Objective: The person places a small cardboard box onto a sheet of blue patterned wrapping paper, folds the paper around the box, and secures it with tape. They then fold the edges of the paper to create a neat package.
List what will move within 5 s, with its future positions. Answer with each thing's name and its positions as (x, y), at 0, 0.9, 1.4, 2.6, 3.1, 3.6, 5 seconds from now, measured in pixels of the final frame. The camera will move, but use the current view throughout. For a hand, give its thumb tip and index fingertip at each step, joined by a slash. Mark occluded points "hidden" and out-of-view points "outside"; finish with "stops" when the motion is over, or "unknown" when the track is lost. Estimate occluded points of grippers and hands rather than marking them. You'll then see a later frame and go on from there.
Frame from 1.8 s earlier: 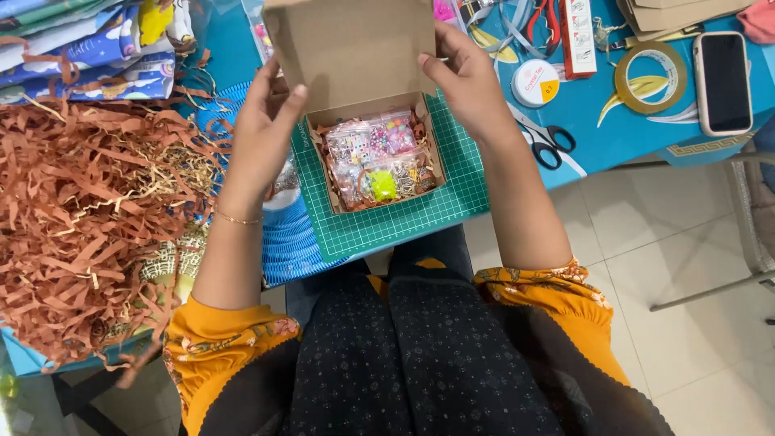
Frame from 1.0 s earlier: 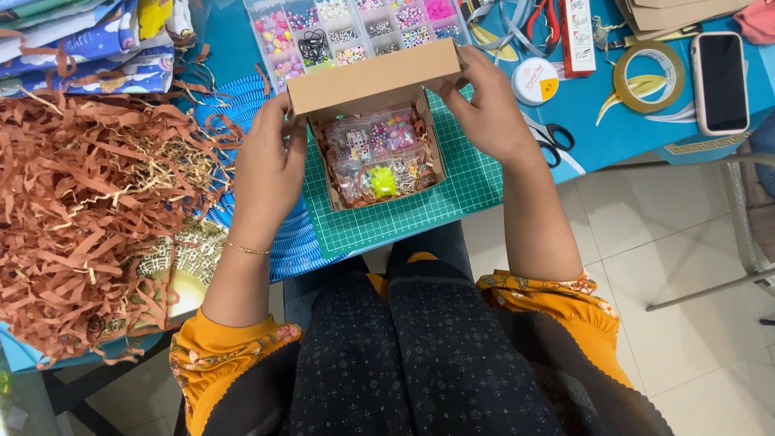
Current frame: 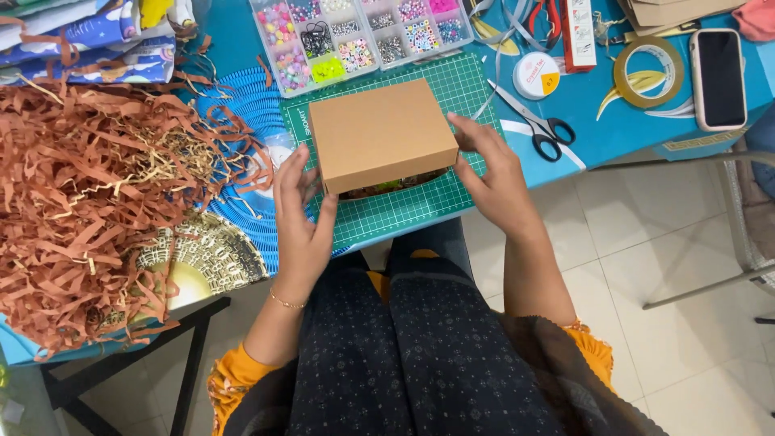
left hand: (328, 193)/(306, 151) (351, 197)/(340, 175) (349, 195)/(340, 175) (351, 196)/(342, 180) (351, 196)/(341, 182) (353, 198)/(340, 182) (373, 195)/(325, 152)
right hand: (458, 157)/(450, 115) (439, 183)/(444, 149) (439, 180)/(444, 148) (439, 179)/(442, 148) (441, 176)/(446, 151) (439, 179)/(444, 151) (424, 152)/(447, 98)

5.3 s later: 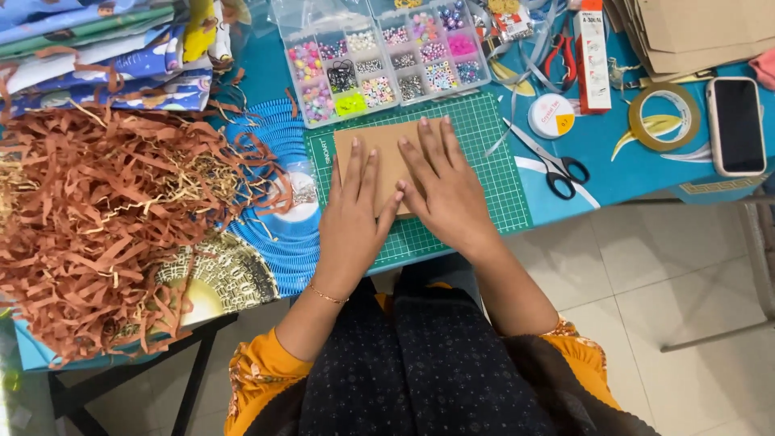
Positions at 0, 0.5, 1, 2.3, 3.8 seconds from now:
small brown cardboard box: (390, 167) (419, 164) stops
blue patterned wrapping paper sheet: hidden (38, 5) (38, 5) (61, 74) (167, 181)
left hand: (402, 192)/(376, 149) (404, 212)/(360, 167) (314, 234)/(291, 182) outside (230, 285)/(233, 263)
right hand: (399, 181)/(402, 143) (453, 189)/(480, 149) (507, 176)/(560, 136) (378, 225)/(394, 185) (225, 103)/(208, 81)

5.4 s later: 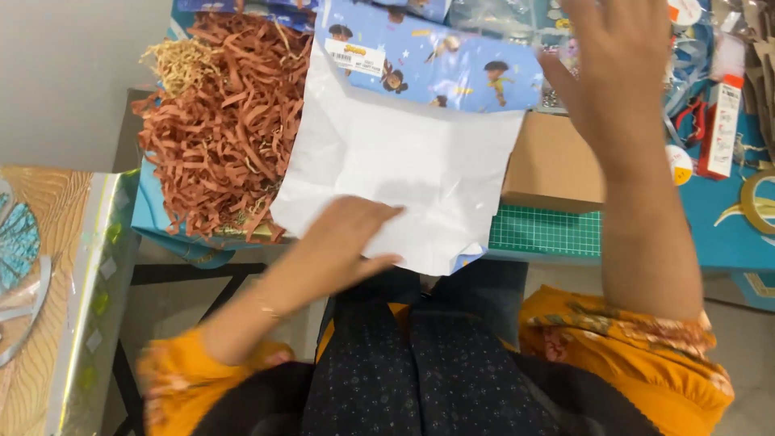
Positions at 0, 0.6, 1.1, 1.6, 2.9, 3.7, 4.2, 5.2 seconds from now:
small brown cardboard box: (557, 163) (564, 163) (595, 221) (677, 235) (520, 189) (543, 159) (543, 159) (530, 149)
blue patterned wrapping paper sheet: (406, 139) (401, 137) (446, 144) (479, 149) (504, 190) (513, 180) (512, 173) (512, 166)
left hand: (402, 269)/(403, 214) (372, 73)/(382, 42) outside (463, 67)/(467, 39) (492, 274)/(497, 266) (526, 190)/(519, 145) (510, 167)/(499, 154) (489, 172)/(498, 159)
right hand: (558, 67)/(587, 21) (600, 175)/(584, 172) (647, 239)/(638, 226) (729, 282)/(693, 250) (561, 210)/(577, 176) (605, 214)/(615, 209) (605, 201)/(610, 189) (547, 192)/(564, 164)

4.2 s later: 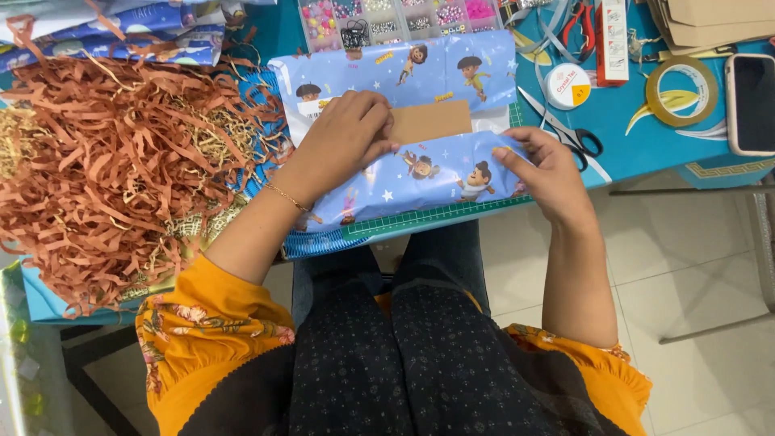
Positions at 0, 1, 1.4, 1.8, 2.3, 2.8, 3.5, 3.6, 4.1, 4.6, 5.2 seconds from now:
small brown cardboard box: (426, 122) (409, 119) (418, 119) (403, 128) (403, 128) (403, 128) (403, 128) (403, 128) (403, 128) (413, 156) (407, 163)
blue patterned wrapping paper sheet: (406, 145) (400, 140) (403, 136) (399, 143) (397, 140) (398, 137) (409, 188) (410, 191) (407, 178) (405, 175) (402, 198)
left hand: (396, 143)/(382, 131) (370, 158)/(376, 140) (406, 185)/(406, 135) (418, 209)/(431, 156) (418, 209)/(429, 153) (399, 186)/(448, 160) (389, 248)/(397, 202) (368, 231)/(381, 171) (373, 210)/(383, 150) (366, 242)/(335, 166) (387, 319)/(400, 303)
right hand: (496, 152)/(500, 137) (436, 160)/(446, 125) (434, 159)/(450, 122) (456, 110)/(441, 54) (432, 72)/(424, 61) (477, 9)/(461, 7) (484, 183)/(477, 178) (484, 189)/(476, 183) (472, 190)/(493, 188) (442, 204)/(463, 142) (443, 197)/(444, 130)

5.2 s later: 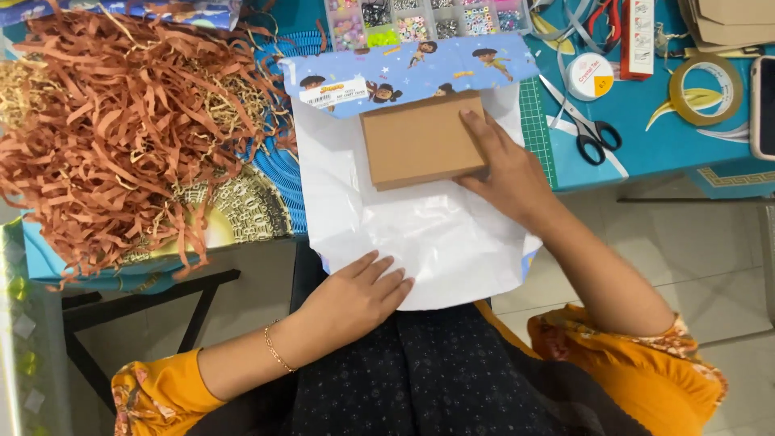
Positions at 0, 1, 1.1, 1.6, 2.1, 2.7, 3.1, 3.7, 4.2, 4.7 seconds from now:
small brown cardboard box: (424, 142) (425, 127) (425, 127) (413, 119) (417, 138) (418, 155) (426, 156) (416, 157) stops
blue patterned wrapping paper sheet: (414, 182) (416, 196) (417, 198) (414, 194) (412, 198) (414, 201) (418, 172) (414, 174) (411, 167) (417, 170)
left hand: (392, 300)/(406, 285) (412, 196)/(403, 76) (425, 217)/(437, 149) (422, 198)/(435, 137) (389, 169)/(426, 131) (360, 177)/(427, 148) (385, 169)/(392, 146) (310, 161)/(292, 135) (303, 130)/(270, 89) (398, 182)/(394, 125)
right hand: (457, 182)/(464, 110) (475, 59)/(475, 49) (488, 63)/(479, 54) (473, 50)/(461, 41) (473, 42)/(461, 34) (489, 22)/(470, 16) (458, 137)/(456, 119) (452, 141)/(460, 121) stops

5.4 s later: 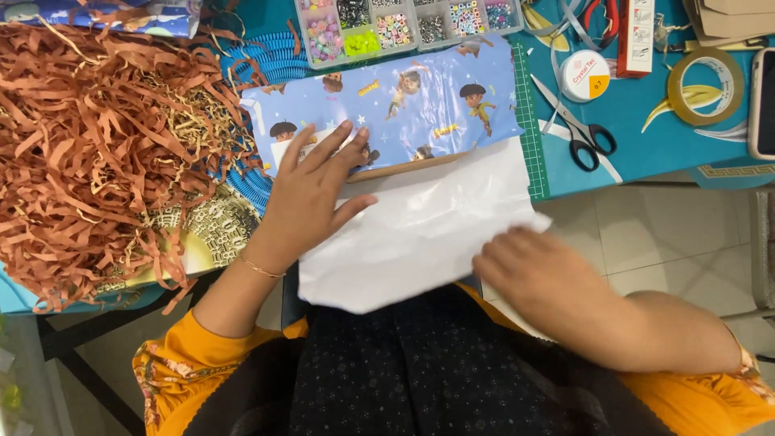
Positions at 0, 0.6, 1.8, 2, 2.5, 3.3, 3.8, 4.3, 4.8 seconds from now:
blue patterned wrapping paper sheet: (400, 170) (379, 122) (385, 110) (386, 109) (396, 104) (389, 105) (386, 103) (397, 100) (409, 87)
roll of yellowish clear tape: (705, 87) (705, 87) (705, 87) (705, 87) (705, 87) (705, 87) (705, 87) (705, 87) (721, 79)
left hand: (378, 197)/(370, 151) (308, 136)/(315, 106) (382, 71)/(369, 62) (382, 69)/(374, 59) (382, 66)/(372, 58) (383, 66)/(370, 66) (385, 63)/(363, 7) (446, 153)/(416, 81) (422, 131)/(390, 49)
right hand: (504, 274)/(482, 266) (442, 66)/(444, 59) (523, 50)/(533, 42) (496, 146)/(495, 134) (515, 124)/(511, 113) (514, 46)/(516, 25) (388, 145)/(398, 103) (624, 106)/(646, 74) (701, 121)/(707, 102)

